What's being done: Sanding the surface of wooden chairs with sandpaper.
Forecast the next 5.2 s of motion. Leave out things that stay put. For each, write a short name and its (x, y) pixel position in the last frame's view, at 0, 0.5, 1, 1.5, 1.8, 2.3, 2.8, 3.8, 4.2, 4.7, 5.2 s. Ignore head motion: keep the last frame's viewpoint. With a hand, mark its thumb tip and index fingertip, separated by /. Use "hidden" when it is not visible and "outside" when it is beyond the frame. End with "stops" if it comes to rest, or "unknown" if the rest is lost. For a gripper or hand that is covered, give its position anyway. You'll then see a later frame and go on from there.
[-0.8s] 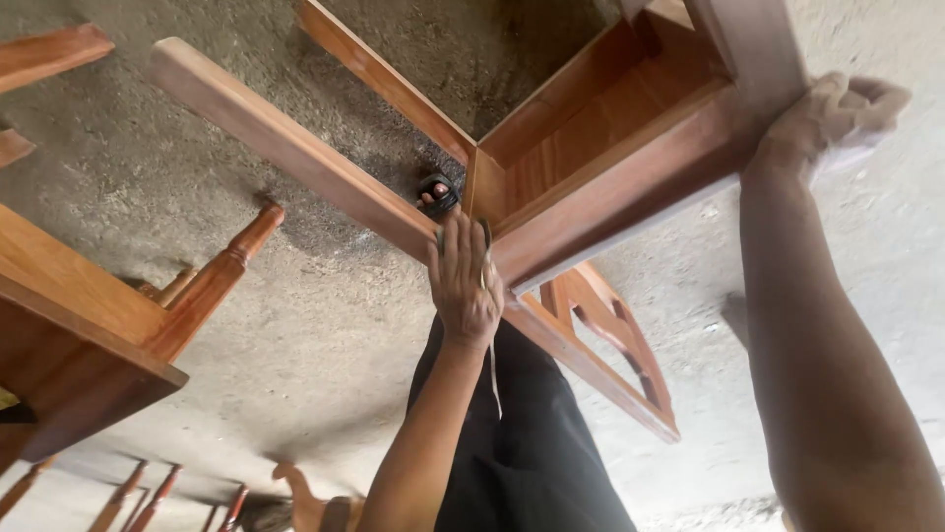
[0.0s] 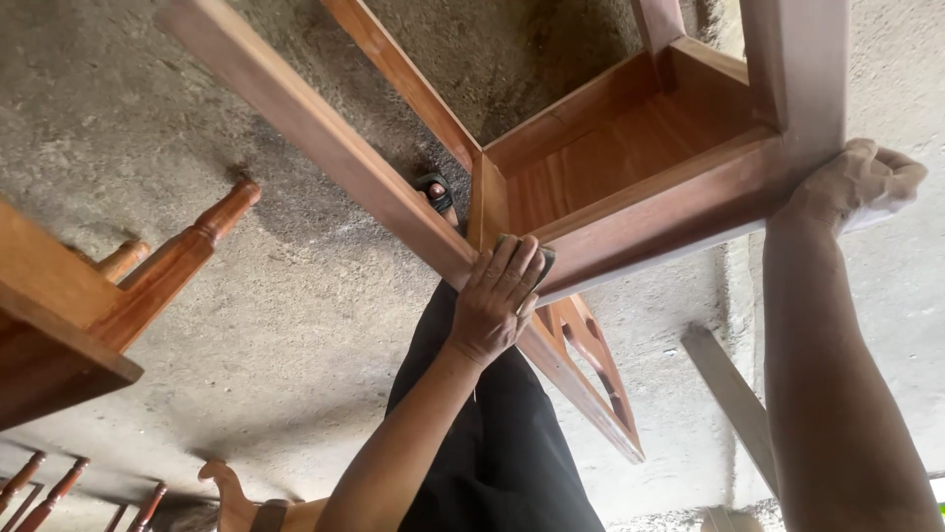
wooden chair with sanded legs: (605, 177) (613, 190) (587, 205) (582, 214) (571, 214) (593, 204) (581, 197) (575, 222) (597, 201) (612, 243) (597, 241)
folded piece of sandpaper: (529, 260) (594, 252) (688, 195) (739, 174) (695, 192) (535, 251) (657, 194) (684, 196) (614, 212) (637, 184) (616, 148)
left hand: (541, 284)/(542, 248) (603, 266)/(614, 227) (700, 215)/(712, 176) (753, 194)/(746, 144) (712, 209)/(707, 165) (544, 258)/(547, 240) (661, 201)/(646, 226) (702, 197)/(694, 185) (628, 213)/(613, 188) (653, 181)/(638, 194) (600, 148)/(623, 175)
right hand: (861, 149)/(878, 150) (859, 162)/(887, 152) (836, 167)/(859, 163) (826, 173)/(841, 171) (808, 176)/(831, 169) (825, 171)/(845, 166) (823, 180)/(838, 172) (811, 175)/(825, 174) (795, 180)/(807, 168) (742, 139)/(727, 157) (748, 139)/(737, 171)

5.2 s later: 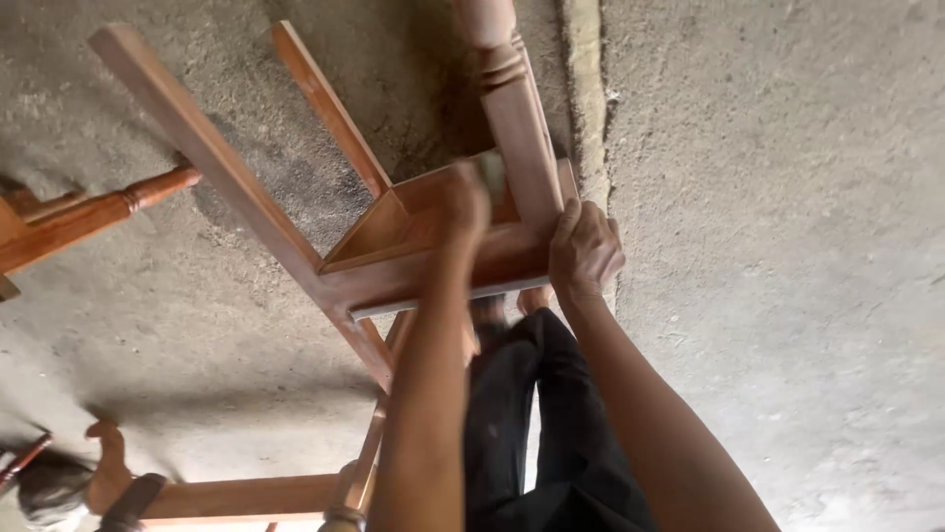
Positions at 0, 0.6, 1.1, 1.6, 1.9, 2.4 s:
wooden chair with sanded legs: (428, 244) (421, 251) (424, 249) (424, 251) (431, 254) (455, 280)
folded piece of sandpaper: (481, 173) (503, 177) (497, 196) (503, 171) (510, 169) (528, 220)
left hand: (464, 166)/(485, 201) (509, 177)/(502, 177) (493, 186)/(521, 201) (520, 181)/(511, 178) (530, 190)/(516, 183) (516, 173)/(520, 165)
right hand: (574, 202)/(570, 230) (579, 198)/(574, 250) (579, 193)/(572, 241) (583, 197)/(576, 248) (588, 205)/(577, 253) (598, 235)/(607, 273)

